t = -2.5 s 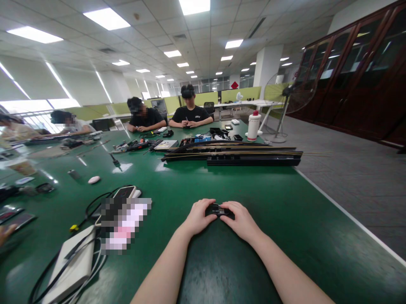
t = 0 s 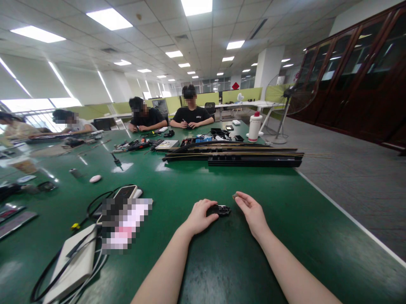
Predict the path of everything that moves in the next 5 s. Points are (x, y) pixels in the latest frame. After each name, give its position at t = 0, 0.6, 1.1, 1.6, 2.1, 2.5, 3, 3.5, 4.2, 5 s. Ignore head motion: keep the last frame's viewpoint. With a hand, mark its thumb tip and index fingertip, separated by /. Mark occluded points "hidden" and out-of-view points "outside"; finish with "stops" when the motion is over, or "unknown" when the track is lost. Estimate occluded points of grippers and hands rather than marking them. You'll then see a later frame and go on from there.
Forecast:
small mouse component: (234, 197) (232, 198) (225, 204) (224, 206) (223, 207) (222, 209) (222, 209) (222, 209) (221, 209) hidden
right hand: (235, 198)/(236, 193) (234, 198)/(235, 194) (227, 206)/(226, 201) (225, 215)/(221, 209) (226, 217)/(221, 209) (228, 217)/(223, 204) (227, 218)/(223, 205) (226, 217)/(223, 205) (225, 217)/(222, 206) (224, 219)/(220, 212)

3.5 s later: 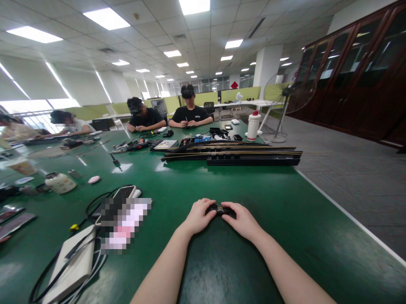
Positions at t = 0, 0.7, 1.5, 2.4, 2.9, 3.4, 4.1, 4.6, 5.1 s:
small mouse component: (219, 208) (219, 208) hidden (222, 206) (228, 198) (233, 195) (235, 194) (233, 195) (231, 196)
left hand: (215, 212)/(217, 203) (213, 211)/(217, 202) (217, 220)/(217, 204) (216, 217)/(217, 205) stops
right hand: (224, 216)/(220, 204) (223, 216)/(220, 205) (222, 218)/(218, 211) (224, 209)/(222, 203) (229, 200)/(229, 195) (235, 195)/(234, 191) (237, 194)/(235, 191) (236, 194)/(235, 191) (232, 196)/(232, 192)

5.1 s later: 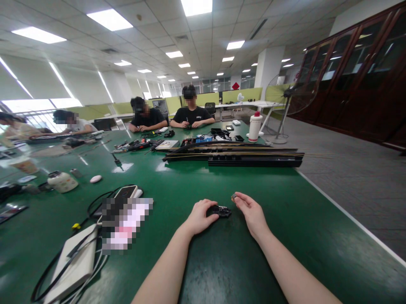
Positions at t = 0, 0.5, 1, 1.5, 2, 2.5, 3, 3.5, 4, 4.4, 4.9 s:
small mouse component: (233, 198) (227, 202) (222, 209) stops
right hand: (235, 198)/(235, 194) (228, 204)/(228, 198) (224, 212)/(222, 207) (227, 218)/(222, 210) (228, 218)/(223, 204) (229, 218)/(224, 205) (229, 217)/(223, 205) (229, 218)/(223, 206) (228, 218)/(223, 206) (225, 219)/(222, 208) (225, 217)/(222, 210)

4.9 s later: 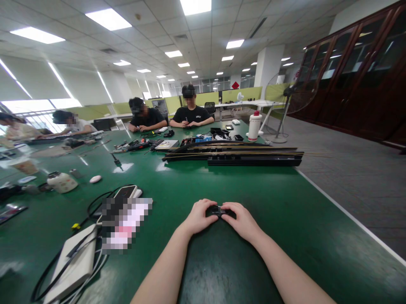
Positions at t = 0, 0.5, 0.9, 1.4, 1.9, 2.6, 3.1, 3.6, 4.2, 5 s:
small mouse component: (222, 209) (223, 205) (227, 201) (232, 195) (235, 194) (234, 194) (228, 198) (219, 206) (222, 211) hidden
right hand: (223, 216)/(220, 210) (226, 208)/(224, 203) (227, 204)/(228, 197) (233, 198)/(233, 192) (236, 196)/(237, 190) (236, 196)/(237, 191) (229, 200)/(231, 195) (222, 210)/(220, 204) (223, 216)/(219, 210) (224, 211)/(220, 212)

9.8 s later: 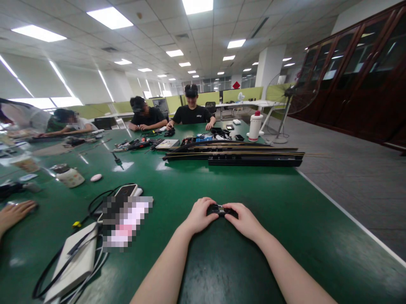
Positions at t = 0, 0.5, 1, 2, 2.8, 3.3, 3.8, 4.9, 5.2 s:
small mouse component: (221, 209) (223, 210) (224, 207) (228, 199) (235, 195) (237, 194) (236, 194) hidden hidden
right hand: (227, 215)/(222, 207) (225, 217)/(221, 208) (224, 218)/(220, 212) (228, 203)/(229, 196) (236, 195)/(237, 191) (238, 194)/(239, 190) (238, 195)/(239, 190) (222, 216)/(218, 210) (224, 217)/(219, 210)

